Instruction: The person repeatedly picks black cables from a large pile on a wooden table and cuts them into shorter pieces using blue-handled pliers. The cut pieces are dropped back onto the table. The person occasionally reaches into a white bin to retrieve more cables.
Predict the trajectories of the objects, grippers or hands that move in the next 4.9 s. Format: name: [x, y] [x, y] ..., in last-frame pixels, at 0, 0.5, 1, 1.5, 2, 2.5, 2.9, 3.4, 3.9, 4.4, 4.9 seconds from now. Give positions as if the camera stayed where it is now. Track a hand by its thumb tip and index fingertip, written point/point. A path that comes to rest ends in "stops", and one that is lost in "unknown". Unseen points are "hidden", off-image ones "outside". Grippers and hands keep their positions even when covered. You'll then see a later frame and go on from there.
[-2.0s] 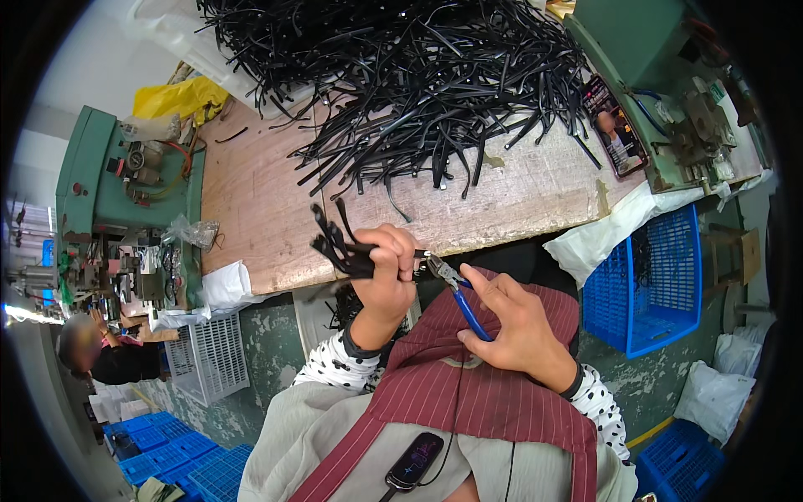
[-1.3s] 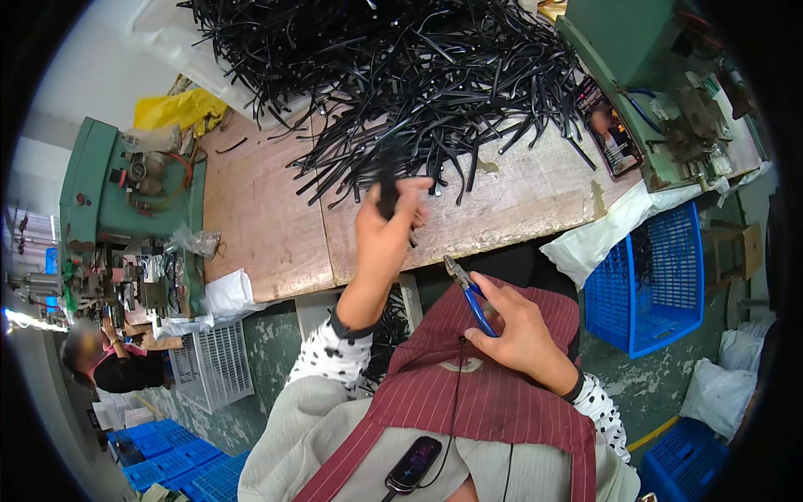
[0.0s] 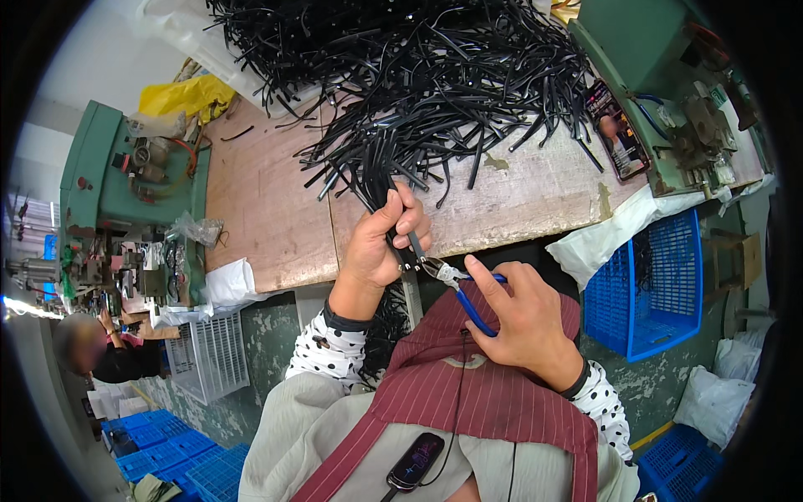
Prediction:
bunch of black cables: [386, 203] [397, 211] [376, 257] [380, 161] [359, 163] [360, 216] [385, 222] [360, 259] [368, 227] [384, 116] [368, 193]
left hand: [387, 189]/[406, 201] [399, 197]/[415, 209] [410, 245]/[411, 245] [395, 160]/[377, 167] [373, 169]/[364, 173] [371, 203]/[392, 215] [392, 215]/[416, 226] [394, 252]/[401, 247] [393, 220]/[403, 214] [403, 132]/[397, 120] [392, 194]/[391, 187]
right hand: [480, 320]/[469, 260] [482, 321]/[471, 266] [469, 336]/[469, 267] [469, 333]/[475, 268] [467, 339]/[475, 271] [471, 329]/[469, 264] [477, 330]/[466, 269] [469, 337]/[468, 268] [467, 335]/[467, 269] [462, 339]/[469, 273] [466, 331]/[479, 261]

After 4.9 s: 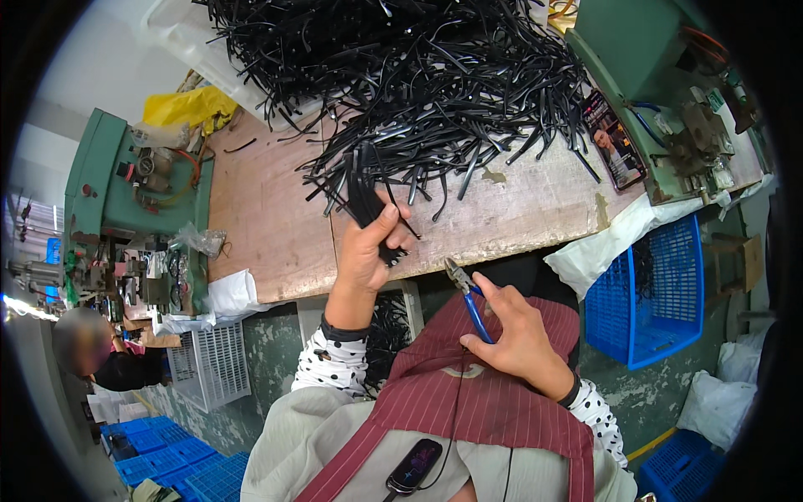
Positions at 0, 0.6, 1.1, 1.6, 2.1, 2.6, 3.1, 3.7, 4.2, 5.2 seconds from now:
bunch of black cables: [368, 207] [394, 220] [388, 229] [376, 260] [343, 217] [378, 154] [384, 218] [362, 235] [369, 268] hidden
left hand: [391, 208]/[390, 201] [386, 204]/[405, 235] [381, 216]/[406, 245] [398, 265]/[413, 259] [367, 203]/[375, 209] [373, 167]/[371, 158] [381, 202]/[396, 227] [359, 228]/[385, 243] [402, 286]/[403, 269] [377, 216]/[374, 215]
right hand: [464, 342]/[476, 273] [480, 329]/[470, 272] [484, 332]/[474, 275] [476, 344]/[472, 278] [474, 336]/[483, 274] [473, 341]/[486, 274] [476, 331]/[466, 274] [479, 335]/[470, 275] [473, 342]/[470, 274] [465, 344]/[472, 278]

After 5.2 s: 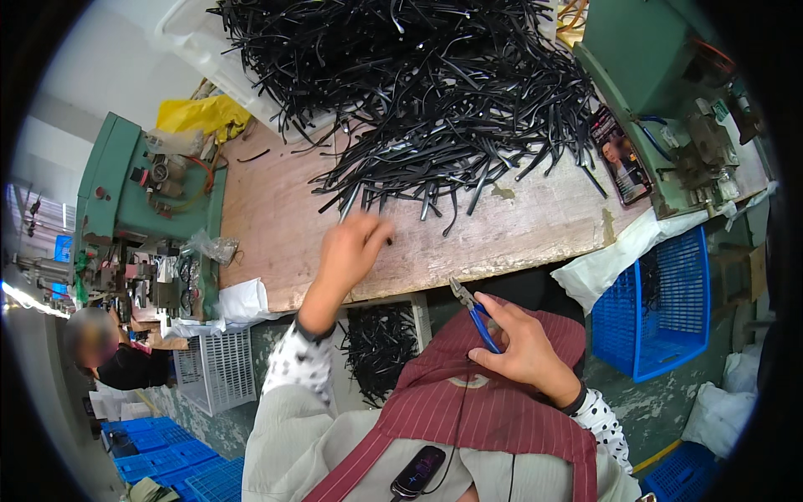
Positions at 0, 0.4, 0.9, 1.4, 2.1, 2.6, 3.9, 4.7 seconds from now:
bunch of black cables: hidden hidden [382, 207] [399, 245] [414, 241] [411, 247] [455, 127] [368, 214]
left hand: [387, 231]/[384, 229] [447, 168]/[445, 164] [403, 210]/[380, 221] [388, 232]/[408, 246] [415, 234]/[427, 258] [412, 237]/[425, 260] [474, 143]/[475, 128] [373, 236]/[395, 207]
right hand: [472, 357]/[479, 293] [483, 358]/[494, 296] [473, 354]/[481, 293] [471, 350]/[471, 287] [480, 343]/[471, 287] [485, 345]/[473, 289] [474, 361]/[484, 301] [470, 340]/[480, 279]

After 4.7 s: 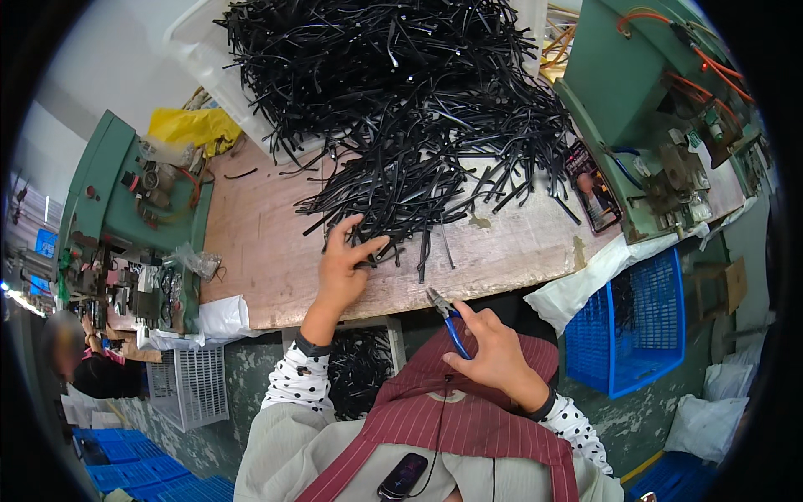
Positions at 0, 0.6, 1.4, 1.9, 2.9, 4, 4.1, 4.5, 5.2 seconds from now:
blue-handled pliers: [448, 315] [446, 324] [439, 329] [433, 328] stops
bunch of black cables: [351, 238] [358, 236] [376, 269] [382, 273] [355, 297] [376, 268] [377, 268] [383, 267] [356, 302]
left hand: [355, 259]/[378, 232] [381, 221]/[387, 222] [381, 255]/[402, 263] [377, 250]/[396, 276] [360, 287]/[384, 293] [373, 251]/[391, 268] [377, 250]/[395, 267] [386, 252]/[399, 277] [366, 292]/[383, 294]
right hand: [447, 359]/[456, 302] [445, 369]/[454, 312] [452, 363]/[448, 309] [452, 361]/[444, 308] [440, 371]/[440, 313] stops

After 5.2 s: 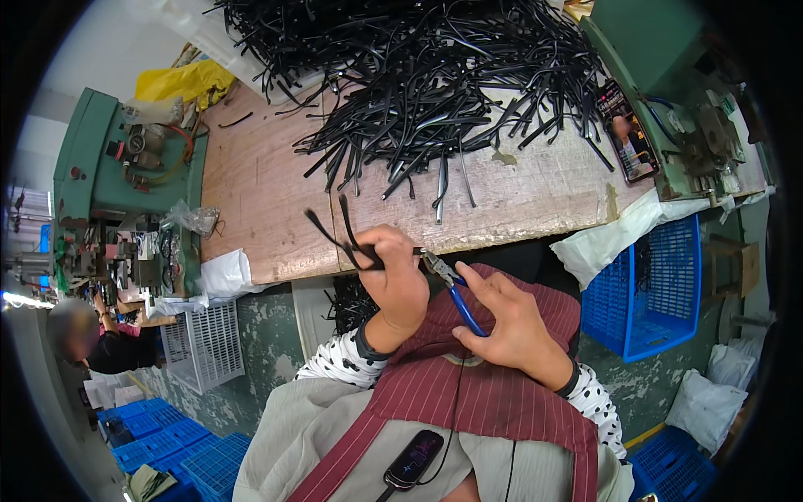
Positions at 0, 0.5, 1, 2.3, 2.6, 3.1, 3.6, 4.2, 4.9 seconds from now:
blue-handled pliers: [450, 281] [459, 277] [459, 273] [465, 277] [460, 283] [457, 278] [452, 285] [455, 280] [477, 280]
bunch of black cables: [364, 251] [395, 174] [385, 205] [381, 201] [434, 164] [367, 200] [396, 205] [383, 265] [463, 165]
left hand: [375, 239]/[395, 240] [400, 171]/[397, 162] [387, 181]/[408, 201] [394, 185]/[410, 197] [443, 169]/[426, 165] [383, 191]/[397, 206] [402, 193]/[411, 224] [409, 252]/[413, 244] [466, 173]/[451, 167]
right hand: [461, 330]/[461, 262] [460, 328]/[468, 261] [470, 316]/[471, 253] [466, 326]/[473, 263] [462, 333]/[469, 268] [470, 321]/[470, 257] [474, 320]/[463, 263] [462, 333]/[461, 263] [474, 334]/[485, 263]

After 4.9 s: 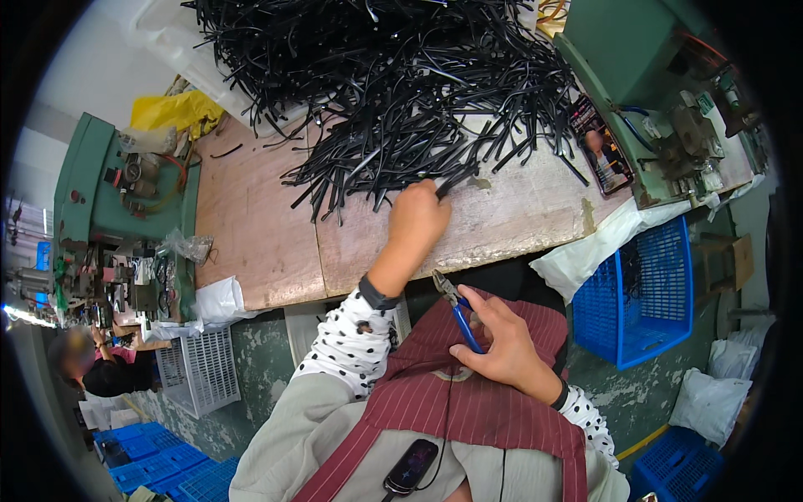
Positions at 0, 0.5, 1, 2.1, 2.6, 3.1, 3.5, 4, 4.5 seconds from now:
blue-handled pliers: [455, 301] [443, 295] [443, 298] [454, 299] [458, 290] [439, 306] [439, 308] [441, 305] [448, 301]
bunch of black cables: [442, 191] [383, 228] [377, 234] [429, 136] [358, 211] [372, 232] [382, 235] [373, 291] [397, 220]
left hand: [444, 199]/[430, 194] [388, 217]/[407, 228] [383, 222]/[402, 235] [434, 146]/[425, 138] [388, 220]/[378, 220] [380, 218]/[402, 233] [391, 222]/[407, 241] [399, 282]/[401, 276] [407, 221]/[396, 218]
right hand: [455, 352]/[462, 285] [458, 336]/[455, 276] [460, 337]/[453, 280] [455, 347]/[462, 283] [458, 339]/[467, 275] [455, 345]/[451, 282] [461, 341]/[448, 287] [449, 353]/[445, 289] [453, 349]/[453, 289]

